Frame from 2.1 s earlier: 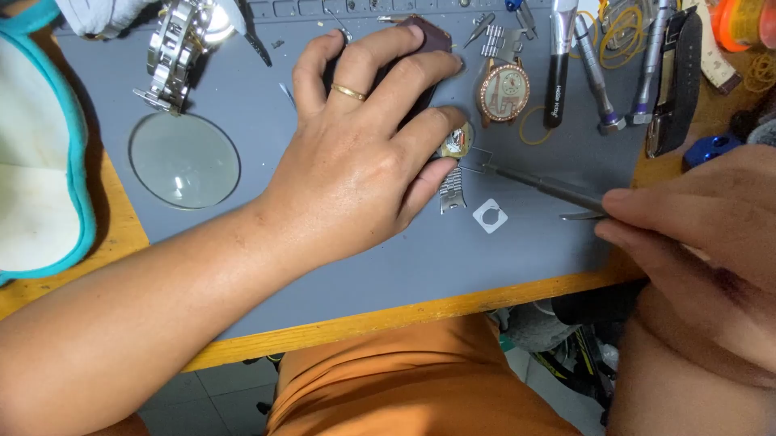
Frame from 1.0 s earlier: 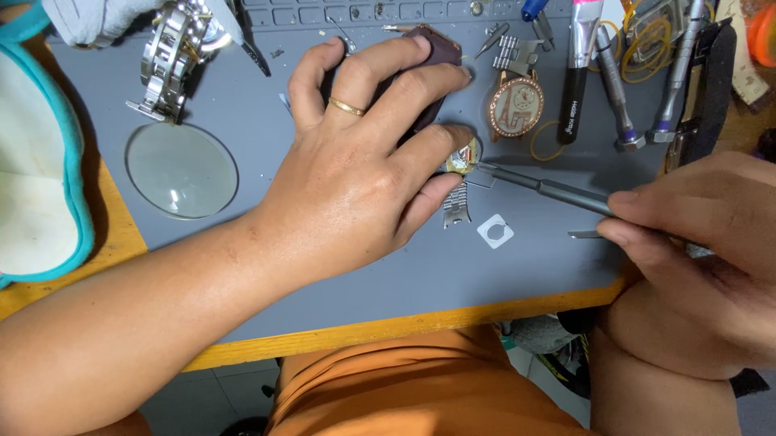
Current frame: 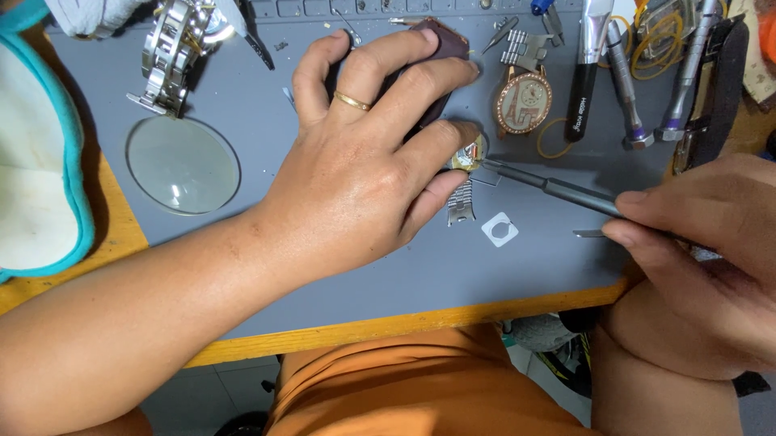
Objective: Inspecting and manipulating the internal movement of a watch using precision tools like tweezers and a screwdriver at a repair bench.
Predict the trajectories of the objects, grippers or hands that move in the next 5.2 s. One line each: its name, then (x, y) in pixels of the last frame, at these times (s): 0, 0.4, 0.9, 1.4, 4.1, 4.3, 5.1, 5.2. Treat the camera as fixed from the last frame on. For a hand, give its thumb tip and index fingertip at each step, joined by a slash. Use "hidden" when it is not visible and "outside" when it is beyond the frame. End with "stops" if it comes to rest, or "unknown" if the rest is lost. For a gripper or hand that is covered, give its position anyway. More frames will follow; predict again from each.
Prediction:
dark gray precision screwdriver: (604, 203) (602, 203) (594, 216) (545, 221) (663, 220) (720, 220) (689, 227) (662, 218)
left hand: (459, 173)/(451, 143) (459, 170)/(450, 141) (461, 172)/(452, 142) (452, 183)/(445, 155) (458, 185)/(456, 154) (463, 192)/(470, 150) (396, 260)/(361, 245) (397, 257)/(360, 246)
right hand: (612, 228)/(628, 200) (604, 192)/(631, 197) (600, 221)/(611, 214) (545, 246)/(559, 212) (645, 234)/(700, 207) (754, 249)/(754, 211) (755, 255)/(719, 230) (745, 249)/(701, 216)

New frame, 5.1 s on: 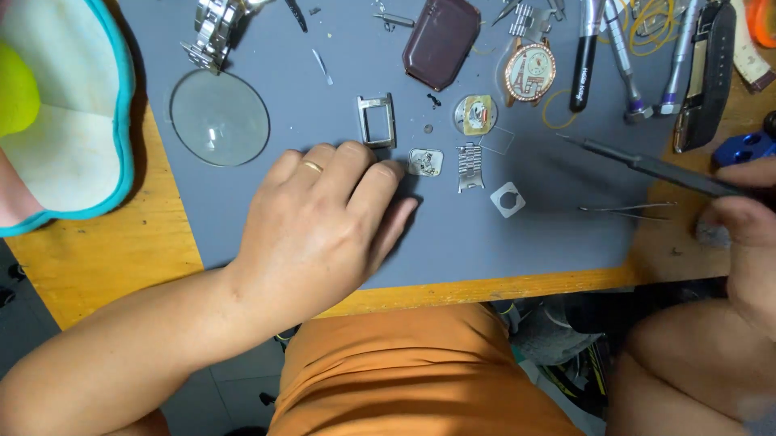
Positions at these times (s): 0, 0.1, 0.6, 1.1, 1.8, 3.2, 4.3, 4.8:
dark gray precision screwdriver: (679, 177) (652, 160) (617, 183) (581, 179) (557, 148) (542, 165) (529, 185) (534, 183)
left hand: (414, 195)/(384, 180) (415, 193)/(382, 183) (422, 175)/(421, 152) (416, 167)/(407, 153) (416, 180)/(405, 150) (408, 158)/(398, 139) (369, 161)/(375, 165) (361, 157)/(369, 138)
right hand: (738, 192)/(706, 179) (724, 174)/(687, 158) (671, 179)/(649, 177) (594, 197)/(578, 164) (561, 154)/(557, 139) (553, 176)/(548, 154) (549, 197)/(534, 178) (550, 191)/(537, 175)

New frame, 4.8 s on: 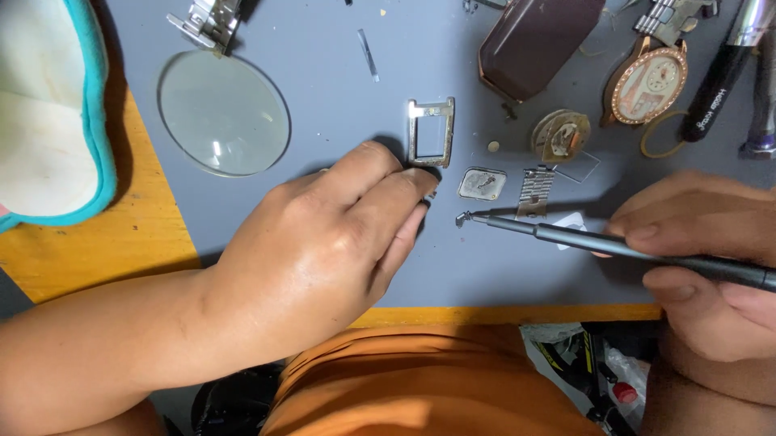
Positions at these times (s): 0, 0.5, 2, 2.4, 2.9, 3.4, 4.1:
dark gray precision screwdriver: (630, 249) (630, 251) (664, 258) (667, 247) (666, 244) (669, 244) (669, 250)
left hand: (418, 206)/(431, 179) (436, 246)/(398, 235) (459, 228)/(452, 217) (468, 232)/(461, 215) (475, 245)/(451, 221) (476, 249)/(475, 197) (477, 250)/(473, 195)
right hand: (652, 267)/(635, 238) (661, 267)/(644, 242) (701, 289)/(687, 256) (688, 267)/(677, 244) (691, 267)/(688, 251) (694, 266)/(684, 244) (707, 271)/(684, 249)

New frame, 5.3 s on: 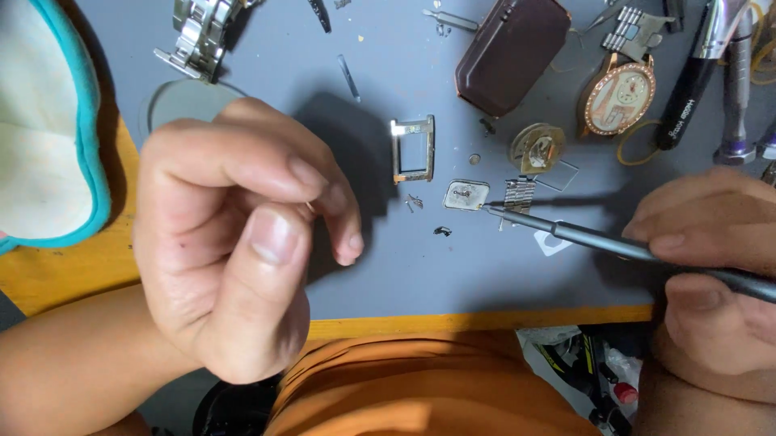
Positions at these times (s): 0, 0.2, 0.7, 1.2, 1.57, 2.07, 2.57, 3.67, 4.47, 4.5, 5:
dark gray precision screwdriver: (640, 252) (637, 253) (632, 254) (634, 254) (633, 258) (635, 263) (629, 262) hidden (730, 244) stops
left hand: (281, 214)/(297, 188) (224, 224)/(268, 174) (266, 200)/(313, 157) (272, 187)/(330, 164) (289, 183)/(351, 165) (311, 189)/(366, 172) (343, 195)/(384, 176) (469, 234)/(461, 229) (482, 262)/(490, 207) (482, 261)/(491, 207) (483, 255)/(493, 207)
right hand: (680, 276)/(662, 247) (676, 280)/(659, 249) (660, 284)/(648, 250) (674, 290)/(659, 253) (662, 294)/(649, 254) (665, 302)/(651, 260) (653, 305)/(645, 258) unknown

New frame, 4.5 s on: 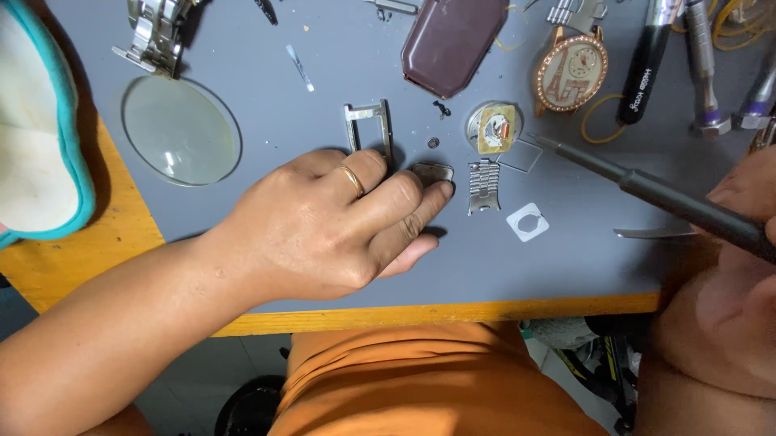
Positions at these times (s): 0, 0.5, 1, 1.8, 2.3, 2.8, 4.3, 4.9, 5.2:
dark gray precision screwdriver: (694, 211) (694, 211) (700, 210) (709, 205) (723, 197) (734, 197) (666, 97) stops
left hand: (438, 236)/(443, 182) (439, 231)/(444, 182) (442, 227)/(450, 182) (441, 221)/(446, 179) (385, 218)/(418, 163) (365, 200)/(422, 160) (328, 179)/(412, 145) (328, 170)/(423, 141) (317, 163)/(414, 126)
right hand: outside/(727, 230) outside/(714, 218) outside/(768, 236) outside/(769, 230) outside/(754, 209) outside/(747, 205) outside outside outside

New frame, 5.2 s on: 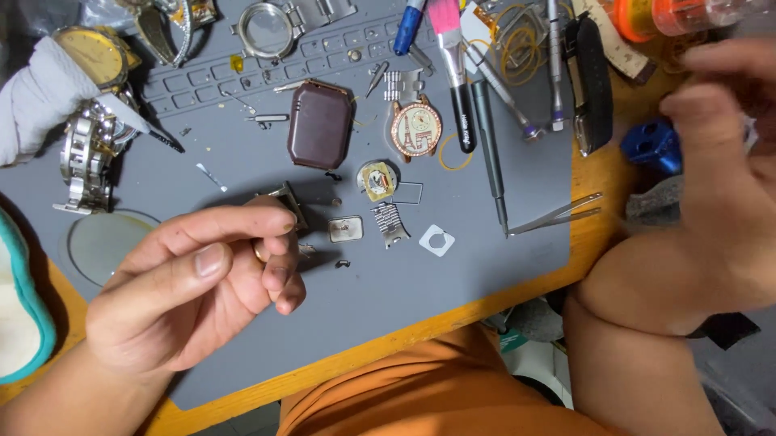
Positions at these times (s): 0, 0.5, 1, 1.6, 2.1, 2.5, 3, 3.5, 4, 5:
metal tweezers: (558, 217) (589, 227) (472, 281) (457, 265) (472, 266) (467, 269) (458, 274) (454, 279) (476, 231) (465, 214)
left hand: (215, 262)/(279, 218) (257, 269)/(307, 230) (260, 275)/(308, 239) (261, 277)/(309, 239) (256, 280)/(310, 239) (260, 281)/(309, 241) (258, 282)/(310, 240) (259, 282)/(310, 240) (206, 271)/(261, 219) (181, 257)/(254, 216)
right hand: (703, 95)/(689, 85) (581, 233)/(583, 209) (419, 282)/(428, 262) (417, 279)/(409, 253) (410, 272)/(413, 252) (403, 268)/(406, 252) (389, 261)/(399, 254) (391, 276)/(397, 258) (416, 235)/(424, 214) (439, 223)/(421, 201)

